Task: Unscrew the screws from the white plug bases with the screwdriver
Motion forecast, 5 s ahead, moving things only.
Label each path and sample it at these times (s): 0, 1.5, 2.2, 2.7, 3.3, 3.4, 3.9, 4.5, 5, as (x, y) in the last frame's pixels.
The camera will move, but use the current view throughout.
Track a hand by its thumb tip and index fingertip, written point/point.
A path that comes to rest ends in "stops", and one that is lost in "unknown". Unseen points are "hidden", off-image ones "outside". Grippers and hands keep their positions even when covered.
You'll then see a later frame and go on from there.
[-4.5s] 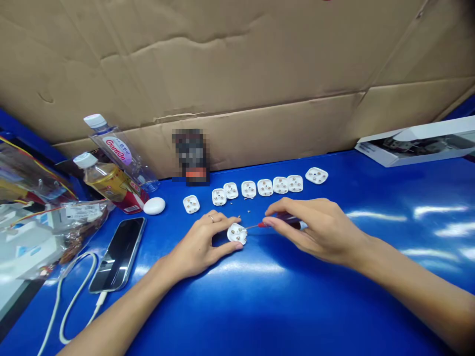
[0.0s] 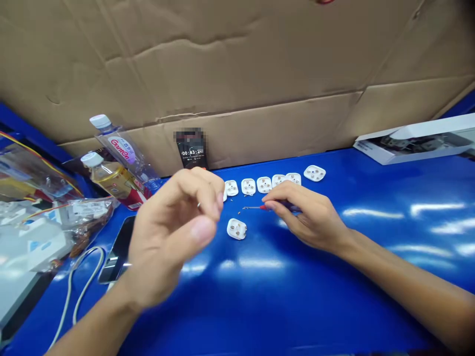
red-collared screwdriver: (271, 208) (270, 226) stops
right hand: (267, 204)/(263, 210) (266, 219)/(262, 226) (263, 232)/(261, 233) (262, 226)/(262, 225) (263, 225)/(261, 225) (266, 225)/(261, 227) (265, 225)/(263, 223) (264, 225)/(261, 223) (272, 231)/(267, 241)

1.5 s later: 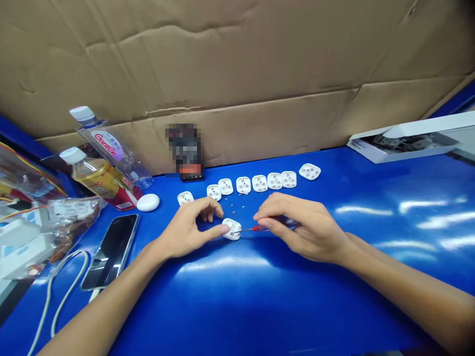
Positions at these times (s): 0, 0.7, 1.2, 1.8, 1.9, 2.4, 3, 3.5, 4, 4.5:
left hand: (231, 226)/(222, 220) (235, 239)/(241, 223) (234, 238)/(240, 224) (233, 238)/(240, 223) (233, 237)/(240, 223) (233, 238)/(240, 224) (233, 237)/(239, 223) (232, 235)/(238, 222) stops
right hand: (262, 220)/(257, 228) (258, 233)/(256, 235) (257, 227)/(257, 226) (258, 226)/(256, 226) (261, 226)/(256, 228) (260, 226)/(258, 224) (260, 226)/(256, 224) (268, 232)/(262, 243) (272, 231)/(274, 252) (258, 227)/(258, 227)

